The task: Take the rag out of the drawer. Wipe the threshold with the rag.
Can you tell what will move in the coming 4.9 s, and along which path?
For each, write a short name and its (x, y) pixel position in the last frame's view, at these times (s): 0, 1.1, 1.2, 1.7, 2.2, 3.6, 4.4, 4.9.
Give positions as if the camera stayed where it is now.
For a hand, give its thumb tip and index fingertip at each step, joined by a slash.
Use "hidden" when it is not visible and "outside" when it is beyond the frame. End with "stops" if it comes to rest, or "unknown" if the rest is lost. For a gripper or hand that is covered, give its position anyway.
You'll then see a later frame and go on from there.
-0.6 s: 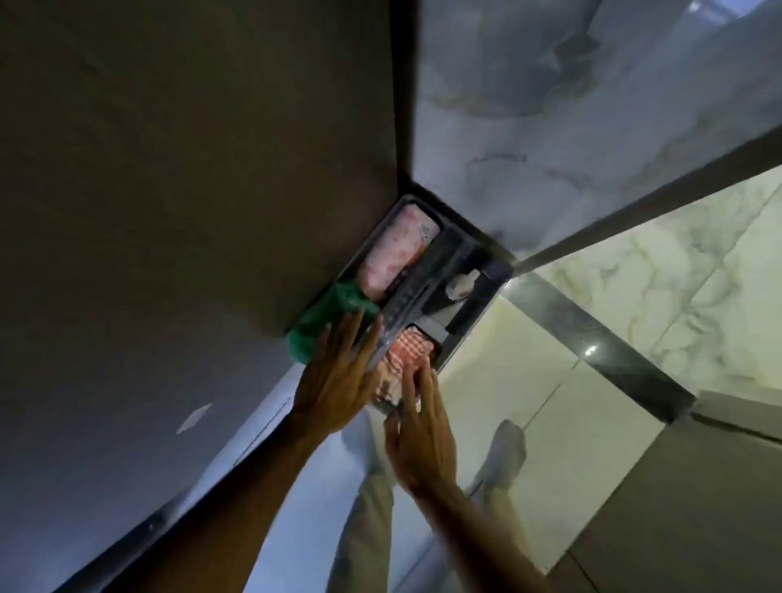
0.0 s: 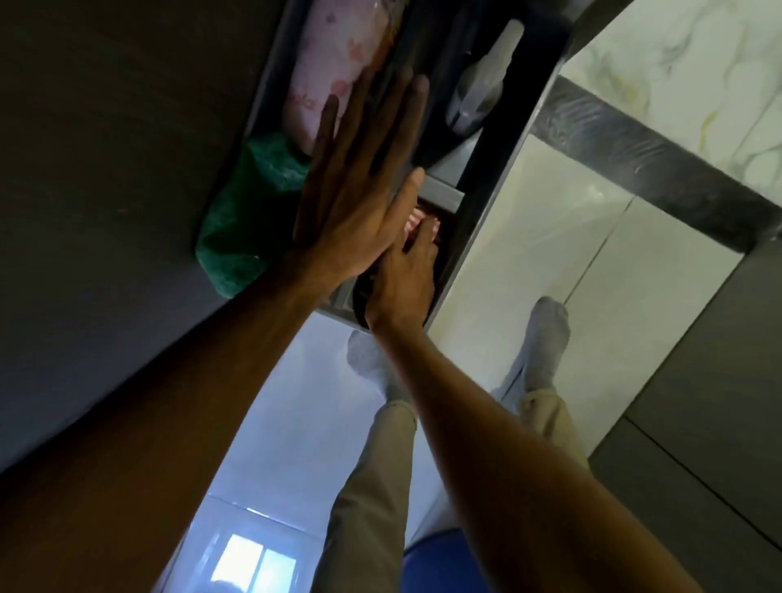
red and white checkered rag: (418, 224) (761, 97) (669, 131) (618, 116) (619, 122) (647, 198) (715, 194) (741, 215)
left hand: (422, 161)/(405, 88) (653, 186)/(620, 154) (588, 198)/(570, 166) (525, 201)/(523, 169) (525, 197)/(514, 165) (546, 218)/(544, 185) (609, 229)/(623, 197) (611, 234)/(630, 199)
right hand: (373, 251)/(412, 210) (758, 109)/outside (671, 139)/(689, 116) (588, 120)/(621, 96) (588, 134)/(619, 103) (618, 203)/(649, 185) (682, 209)/(724, 182) (710, 219)/(753, 205)

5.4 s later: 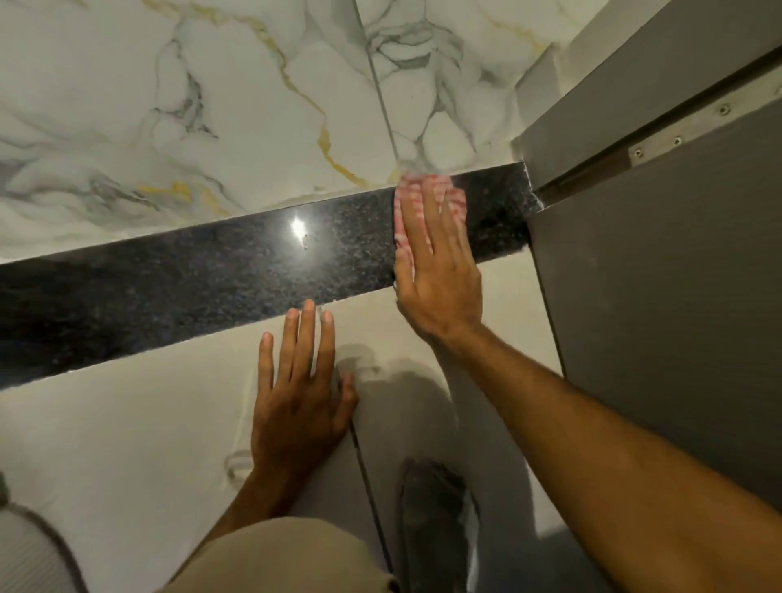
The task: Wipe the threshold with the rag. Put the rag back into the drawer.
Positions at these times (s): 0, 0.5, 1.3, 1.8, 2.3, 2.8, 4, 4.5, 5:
red and white checkered rag: (428, 214) (404, 198) (395, 278) (341, 294) (246, 315) (153, 340) (237, 387) hidden hidden
left hand: (342, 369)/(318, 314) (344, 369)/(319, 313) (266, 424)/(241, 375) (201, 454)/(162, 412) (168, 471)/(121, 434) (155, 474)/(90, 444) (140, 500)/(74, 465) unknown
right hand: (406, 241)/(426, 184) (381, 225)/(399, 168) (372, 301)/(394, 247) (326, 329)/(330, 272) (250, 363)/(227, 305) (177, 388)/(131, 336) (249, 427)/(216, 384) unknown

